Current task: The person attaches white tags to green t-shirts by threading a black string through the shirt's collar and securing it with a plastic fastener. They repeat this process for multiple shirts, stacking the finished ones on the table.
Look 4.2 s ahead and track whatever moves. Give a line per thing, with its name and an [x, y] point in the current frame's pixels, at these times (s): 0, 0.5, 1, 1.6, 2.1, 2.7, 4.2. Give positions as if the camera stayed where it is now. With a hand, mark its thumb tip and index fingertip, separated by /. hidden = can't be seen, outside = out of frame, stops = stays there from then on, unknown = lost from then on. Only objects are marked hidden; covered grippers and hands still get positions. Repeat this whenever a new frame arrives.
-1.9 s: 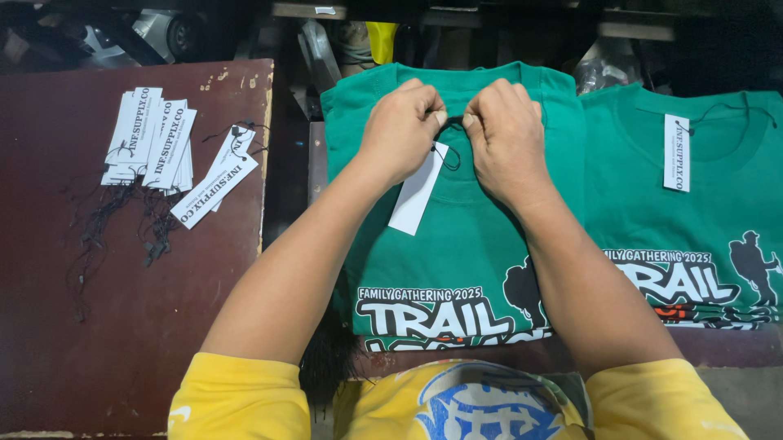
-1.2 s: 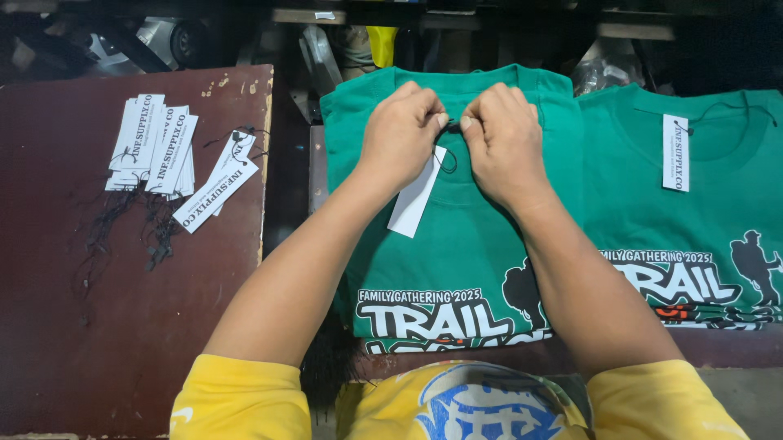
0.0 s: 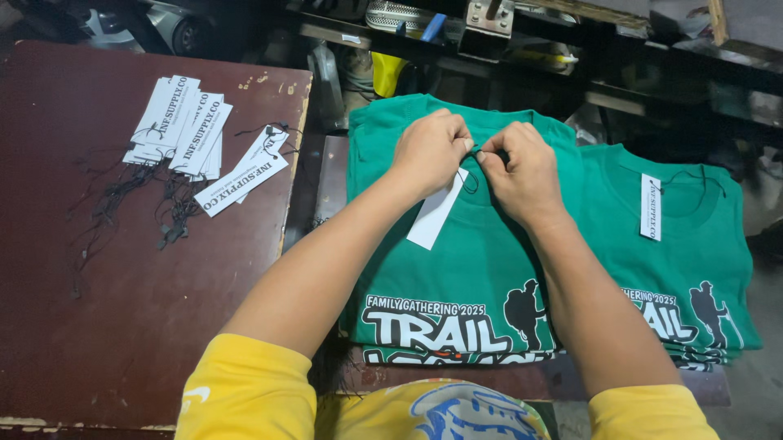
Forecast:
left hand: [468, 143]/[461, 149] [468, 141]/[461, 146] [466, 139]/[460, 145] [467, 141]/[462, 147] [467, 142]/[463, 149] [477, 140]/[475, 142] [468, 134]/[463, 143]

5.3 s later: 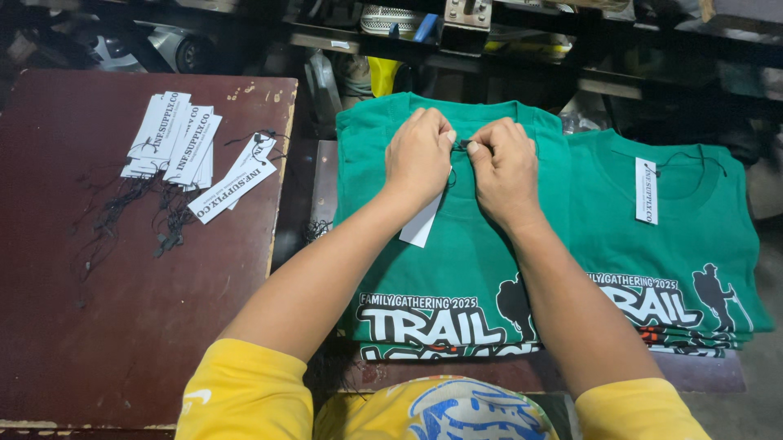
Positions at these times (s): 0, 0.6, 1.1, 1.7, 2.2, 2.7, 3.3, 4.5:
right hand: [470, 143]/[475, 148] [470, 144]/[475, 149] [471, 144]/[476, 149] [472, 144]/[477, 149] [472, 144]/[477, 150] [472, 144]/[477, 150] [471, 145]/[476, 150] [470, 142]/[469, 133]

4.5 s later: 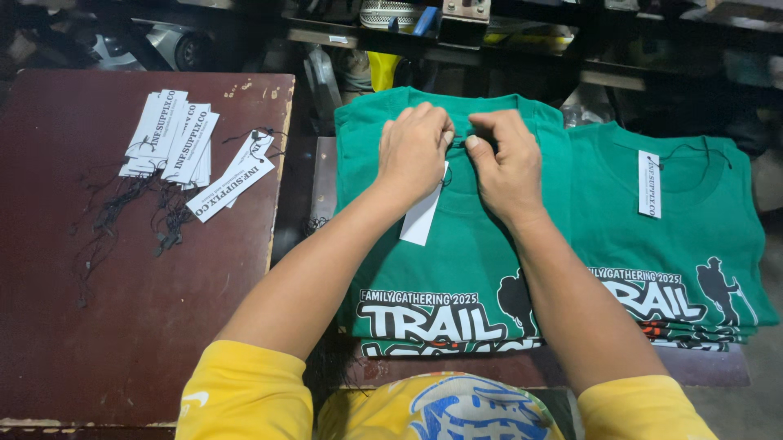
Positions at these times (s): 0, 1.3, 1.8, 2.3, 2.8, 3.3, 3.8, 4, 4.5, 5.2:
right hand: [470, 135]/[469, 126] [463, 145]/[470, 144] [462, 143]/[469, 144] [462, 142]/[469, 143] [462, 142]/[468, 144] [465, 142]/[469, 144] [463, 143]/[468, 144] [463, 142]/[468, 143] [462, 145]/[467, 142] [479, 147]/[479, 137]

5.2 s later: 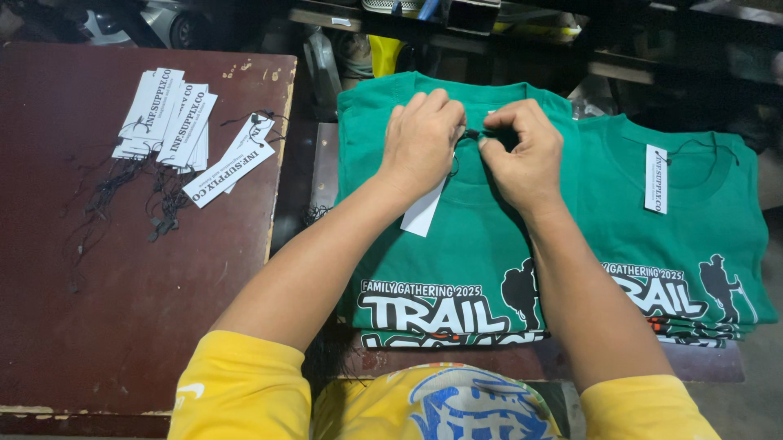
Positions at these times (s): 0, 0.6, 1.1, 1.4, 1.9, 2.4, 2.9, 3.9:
left hand: [462, 124]/[455, 128] [468, 127]/[460, 130] [468, 128]/[467, 129] [466, 122]/[469, 116] [459, 132]/[454, 131] [467, 134]/[460, 134] [468, 131]/[462, 133] [464, 131]/[456, 129]
right hand: [486, 137]/[487, 127] [484, 135]/[482, 134] [484, 133]/[483, 132] [483, 133]/[483, 132] [505, 132]/[491, 124] [510, 132]/[494, 125] [486, 138]/[484, 134] [487, 134]/[489, 142]

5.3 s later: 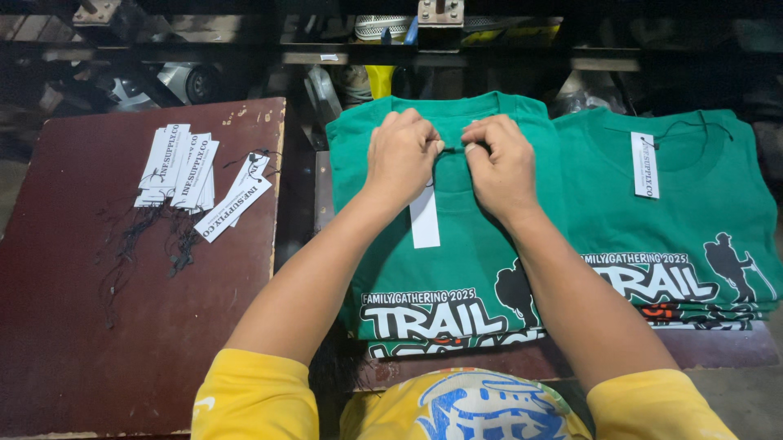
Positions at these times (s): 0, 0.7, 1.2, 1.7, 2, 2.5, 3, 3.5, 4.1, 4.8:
white hang tag with black string: [423, 209] [423, 209] [419, 209] [418, 205] [418, 208] [417, 209] [417, 210] [418, 209] [424, 192] hidden
folded green printed t-shirt: [448, 235] [447, 235] [448, 234] [448, 234] [448, 234] [448, 235] [448, 235] [447, 235] [456, 232] [464, 235]
left hand: [439, 143]/[432, 147] [436, 145]/[432, 147] [443, 144]/[438, 147] [435, 144]/[429, 142] [439, 140]/[433, 144] [443, 144]/[437, 149] [443, 140]/[436, 143] [442, 138]/[434, 144] [377, 104]/[381, 108] [454, 148]/[438, 142]
right hand: [472, 144]/[466, 146] [447, 140]/[449, 147] [470, 148]/[470, 143] [465, 149]/[466, 152] [464, 148]/[467, 151] [461, 152]/[462, 149] [456, 138]/[462, 142] [453, 137]/[455, 139] [539, 113]/[533, 116] [575, 140]/[572, 135]

